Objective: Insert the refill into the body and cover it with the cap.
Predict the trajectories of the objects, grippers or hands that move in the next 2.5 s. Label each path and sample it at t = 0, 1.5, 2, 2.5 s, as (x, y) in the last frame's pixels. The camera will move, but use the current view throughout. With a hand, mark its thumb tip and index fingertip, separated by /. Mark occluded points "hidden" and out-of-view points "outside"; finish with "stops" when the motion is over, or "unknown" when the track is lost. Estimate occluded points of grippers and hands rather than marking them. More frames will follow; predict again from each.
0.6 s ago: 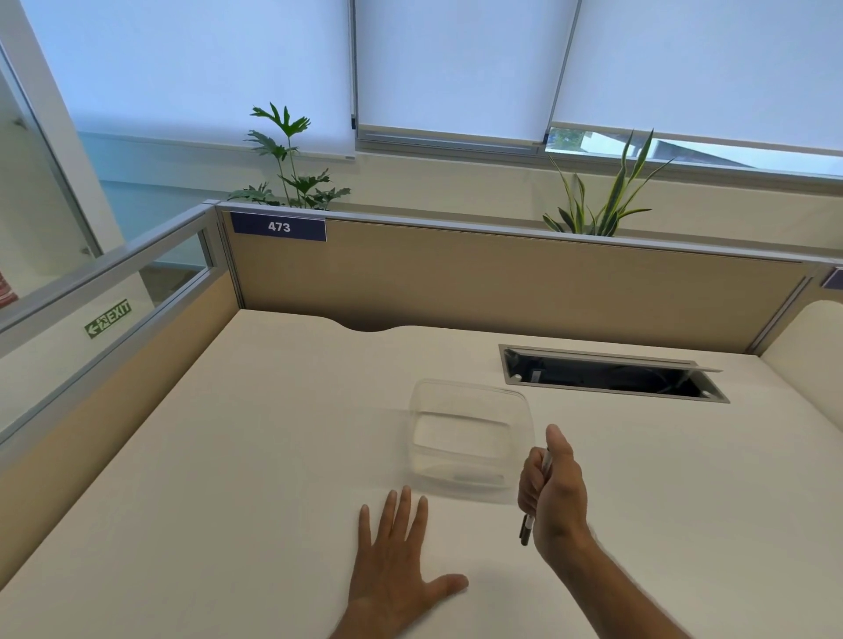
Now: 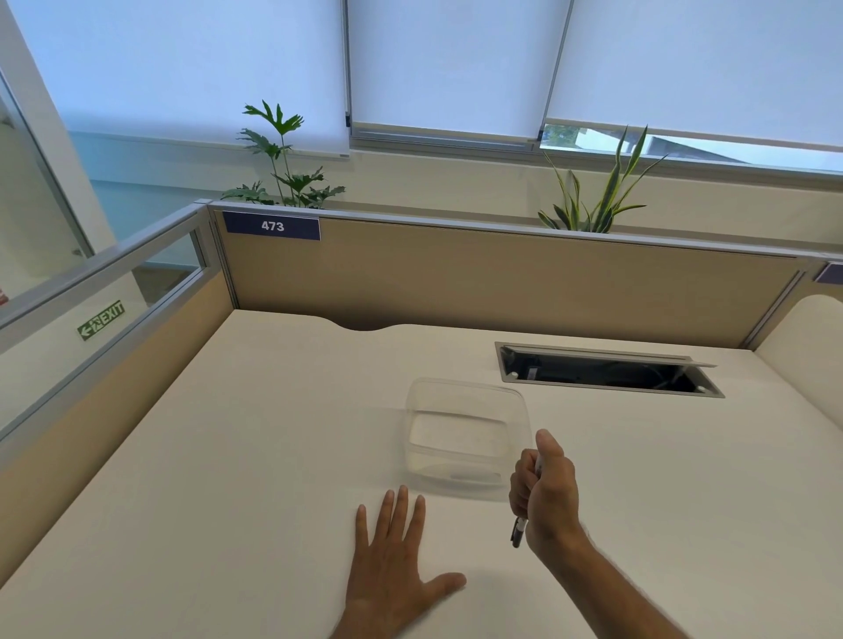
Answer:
white pen with black cap: (528, 501) (493, 525) (499, 556) (495, 562)
right hand: (540, 436)/(544, 486) (494, 548)/(497, 553) (507, 577)/(501, 560) (498, 580)/(499, 556)

